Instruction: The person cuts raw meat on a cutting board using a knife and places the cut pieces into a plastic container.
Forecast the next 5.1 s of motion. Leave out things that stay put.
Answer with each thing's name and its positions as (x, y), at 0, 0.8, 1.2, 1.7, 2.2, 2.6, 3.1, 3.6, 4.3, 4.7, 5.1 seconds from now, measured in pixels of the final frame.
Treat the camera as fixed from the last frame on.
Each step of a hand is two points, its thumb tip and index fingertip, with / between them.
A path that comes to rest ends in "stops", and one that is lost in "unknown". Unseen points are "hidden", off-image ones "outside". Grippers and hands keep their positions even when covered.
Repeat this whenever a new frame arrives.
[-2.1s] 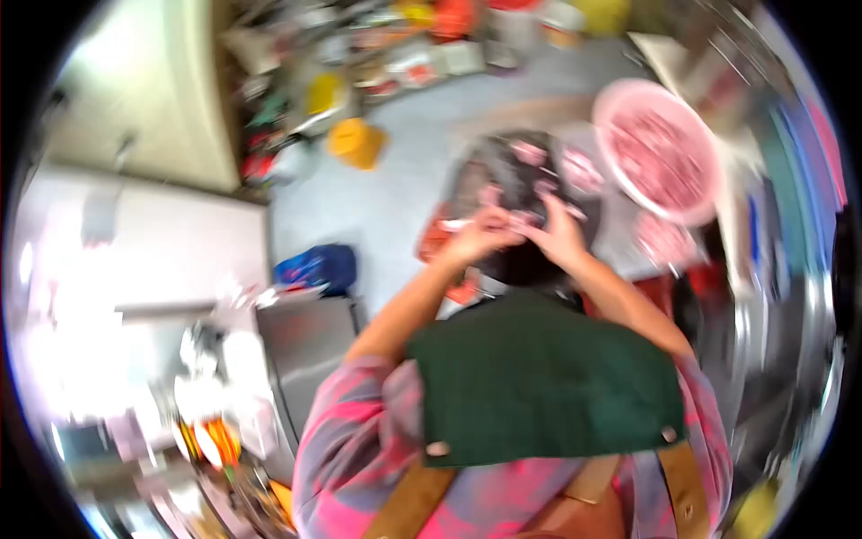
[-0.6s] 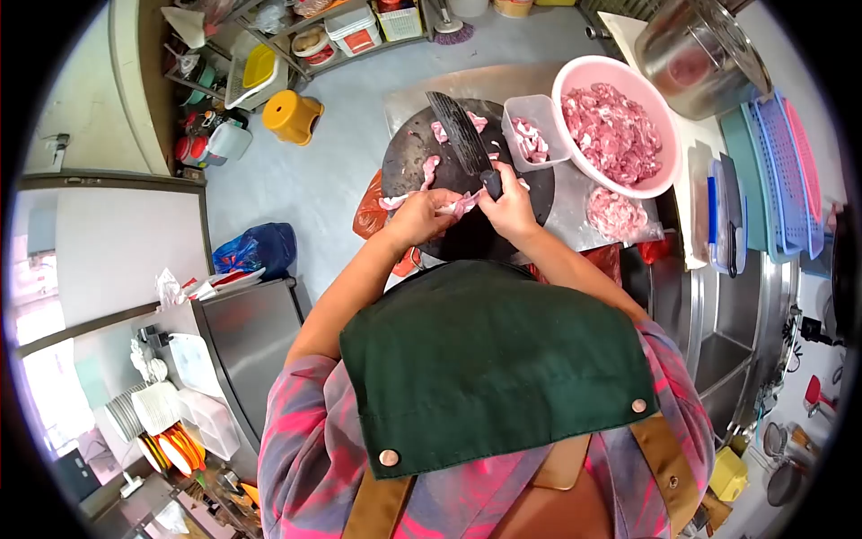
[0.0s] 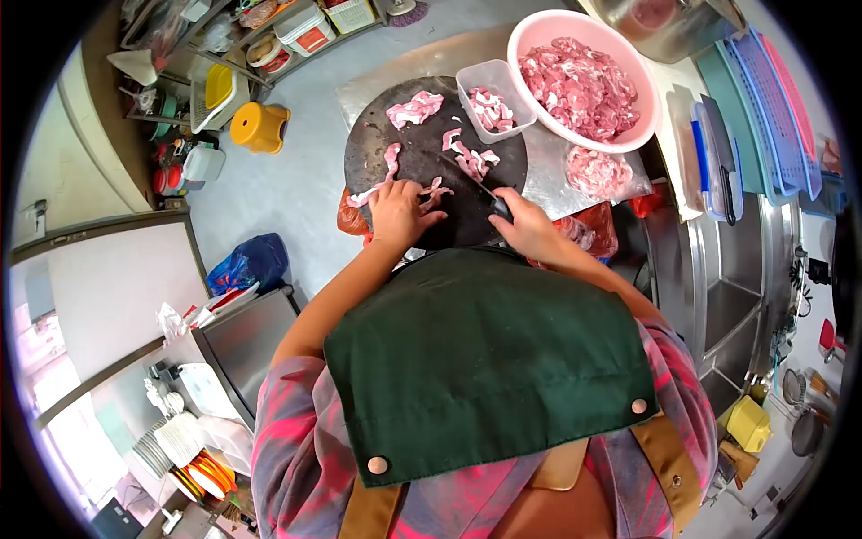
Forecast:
cleaver with black handle: (477, 186) (432, 191) (470, 193) (484, 177) (487, 190) (498, 190) (492, 196) (487, 188) (459, 199) (443, 175) (478, 161)
strip of raw meat: (434, 195) (432, 192) (415, 206) (414, 215) (434, 185) (445, 194) (452, 180) (454, 192) (434, 183) hidden hidden
long fatty strip of raw meat: (387, 174) (387, 174) (387, 174) (387, 174) (387, 174) (387, 174) (387, 174) (387, 174) (387, 174) (397, 193) (394, 211)
left hand: (434, 209)/(423, 196) (430, 205)/(431, 202) (419, 216)/(404, 199) (404, 239)/(404, 238) (442, 204)/(446, 189) (427, 218)/(433, 215) (454, 192)/(449, 185) (448, 203)/(442, 183) (431, 202)/(432, 199) (390, 195)/(374, 193) (382, 194)/(368, 189)
right hand: (493, 219)/(493, 196) (466, 218)/(462, 207) (490, 229)/(494, 211) (506, 213)/(512, 201) (511, 230)/(518, 209) (518, 229)/(523, 213) (515, 232)/(524, 221) (510, 226)/(518, 214) (490, 226)/(493, 215) (470, 206)/(477, 194) (501, 199)/(509, 180)

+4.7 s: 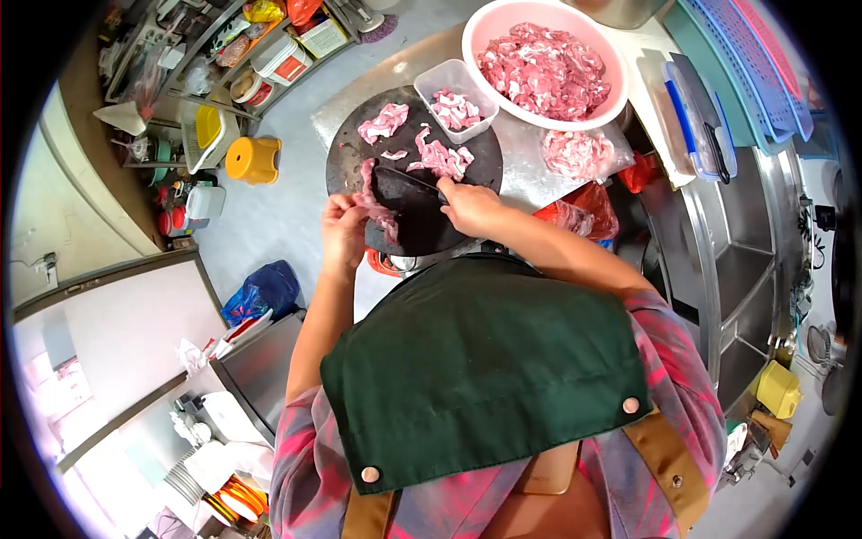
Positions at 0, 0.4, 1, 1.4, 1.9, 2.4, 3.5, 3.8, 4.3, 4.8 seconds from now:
cleaver with black handle: (415, 182) (446, 162) (444, 196) (410, 181) (451, 154) (461, 165) (449, 178) stops
long fatty strip of raw meat: (373, 206) (370, 224) (409, 200) (407, 201) (377, 163) (390, 160) (377, 164) (374, 164) (384, 181) (387, 179)
left hand: (365, 209)/(349, 210) (352, 210)/(338, 207) (423, 206)/(414, 195) (412, 203)/(406, 193) (362, 150)/(359, 151) (386, 157)/(376, 143) (369, 187)/(365, 176) (352, 170)/(350, 170) (355, 174)/(357, 182) (398, 193)/(379, 184)
right hand: (446, 208)/(451, 194) (475, 196)/(480, 176) (481, 222)/(484, 210) (443, 204)/(444, 193) (479, 190)/(487, 167) (487, 202)/(494, 182) (478, 215)/(484, 199) (485, 211)/(492, 194) (489, 203)/(492, 183) (484, 207)/(486, 186)

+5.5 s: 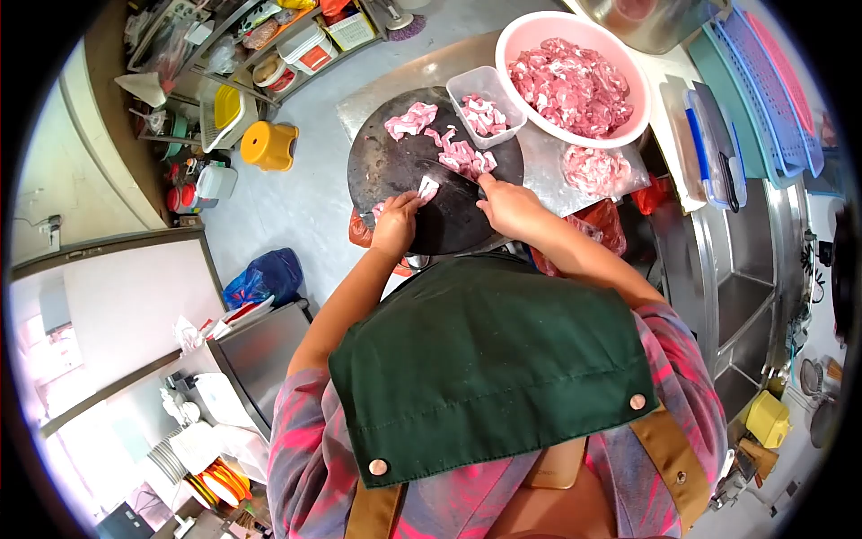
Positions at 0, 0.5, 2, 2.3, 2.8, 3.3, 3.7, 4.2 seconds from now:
cleaver with black handle: (454, 177) (472, 170) (464, 188) (462, 180) (465, 182) (463, 181) (460, 198) (403, 184)
long fatty strip of raw meat: (419, 195) (422, 192) (419, 200) (409, 212) (408, 211) (419, 196) (416, 204) (414, 203)
left hand: (414, 213)/(422, 201) (427, 188)/(415, 182) (422, 185)/(415, 185) (414, 191)/(407, 192) (412, 212)/(403, 213) (425, 196)/(412, 176) (421, 214)/(409, 209) (419, 205)/(411, 203)
right hand: (482, 202)/(490, 191) (498, 203)/(508, 188) (488, 217)/(497, 207) (501, 207)/(499, 200) (488, 213)/(496, 200) (486, 208)/(496, 197) (484, 226)/(494, 215) (443, 208)/(440, 199)

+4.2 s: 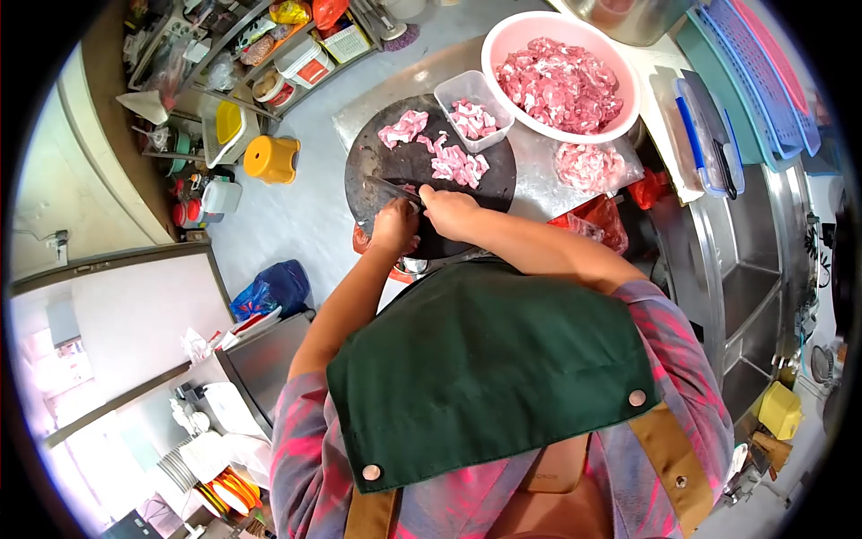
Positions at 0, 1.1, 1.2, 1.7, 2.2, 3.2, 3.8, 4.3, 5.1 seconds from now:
cleaver with black handle: (396, 190) (416, 177) (446, 179) (401, 192) (432, 223) (445, 173) (401, 188) (430, 222) (438, 170)
long fatty strip of raw meat: (409, 209) (418, 200) (417, 200) (417, 202) (409, 214) (425, 189) (417, 209) (406, 226) (408, 196)
left hand: (414, 210)/(407, 209) (422, 209)/(411, 199) (420, 221)/(407, 209) (419, 211)/(416, 208) (413, 235)/(403, 224) (424, 196)/(411, 187) (420, 215)/(412, 203) (407, 230)/(403, 224) (407, 203)/(402, 209)
right hand: (436, 212)/(434, 203) (454, 202)/(455, 189) (470, 212)/(476, 198) (434, 216)/(440, 206) (465, 245)/(469, 229) (476, 208)/(483, 191) (433, 212)/(438, 200) (460, 243)/(467, 229) (467, 203)/(474, 185)

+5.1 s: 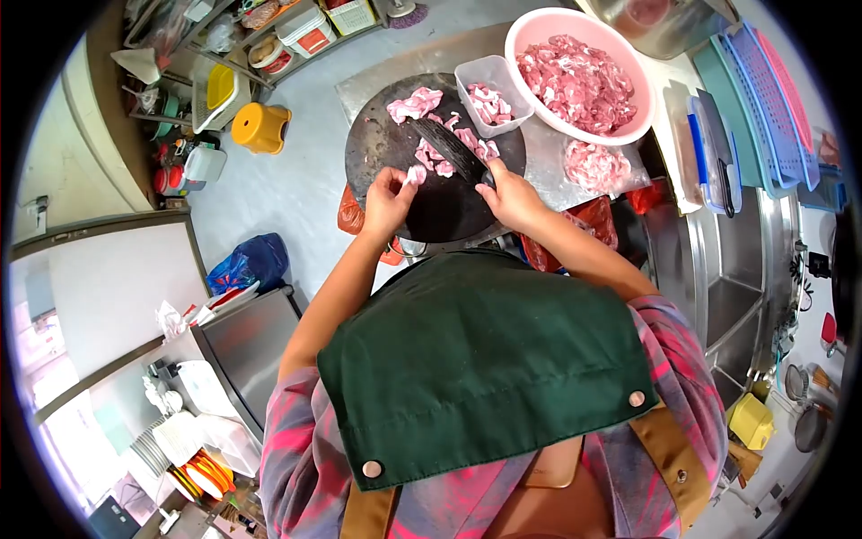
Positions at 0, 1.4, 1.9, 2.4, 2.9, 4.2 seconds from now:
cleaver with black handle: (453, 151) (450, 189) (416, 209) (518, 190) (472, 200) (553, 173)
long fatty strip of raw meat: (415, 175) (410, 203) (413, 202) hidden hidden hidden
pile of cut meat pieces: (454, 148) (454, 148) (454, 148) (455, 151) (475, 163) (491, 100)
left hand: (413, 182)/(407, 188) (412, 228)/(399, 214) (409, 220)/(402, 215) (439, 208)/(430, 161) (477, 185)/(482, 145) (466, 137)/(463, 118)
right hand: (480, 188)/(488, 171) (475, 222)/(483, 209) (448, 237)/(455, 222) (519, 227)/(524, 220) (464, 219)/(469, 217) (590, 214)/(582, 189)

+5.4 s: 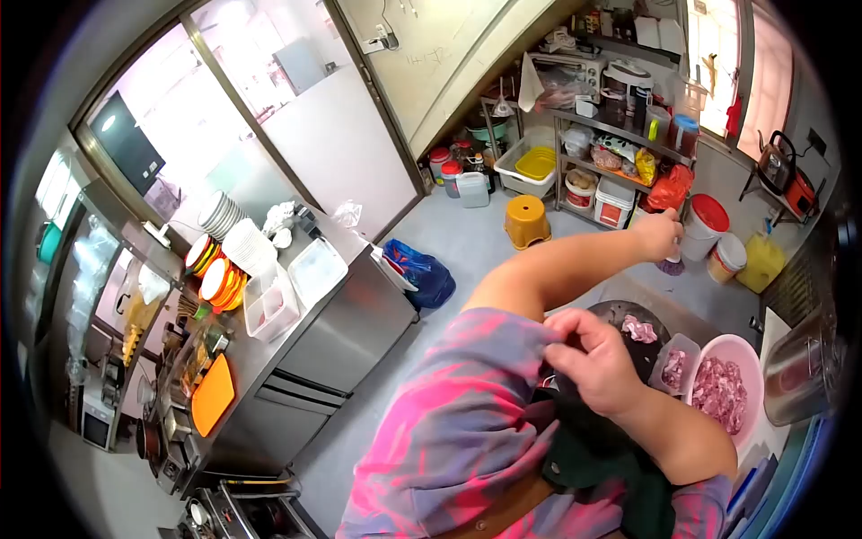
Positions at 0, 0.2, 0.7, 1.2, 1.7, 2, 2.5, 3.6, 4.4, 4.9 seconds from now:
left hand: (674, 259)/(676, 244) (658, 258)/(667, 248) (687, 271)/(697, 269) (689, 272)/(697, 270) (694, 278)/(705, 278) (694, 287)/(705, 287) (689, 289)/(699, 287) (692, 292)/(702, 293) (686, 287)/(689, 283) (688, 282)/(700, 281)
right hand: (547, 355)/(553, 347) (546, 407)/(553, 351) (546, 503)/(487, 448) (563, 485)/(487, 471) (574, 520)/(522, 510) (572, 532)/(527, 523) outside (492, 510)/(445, 528) (526, 449)/(508, 503) (504, 433)/(458, 500)

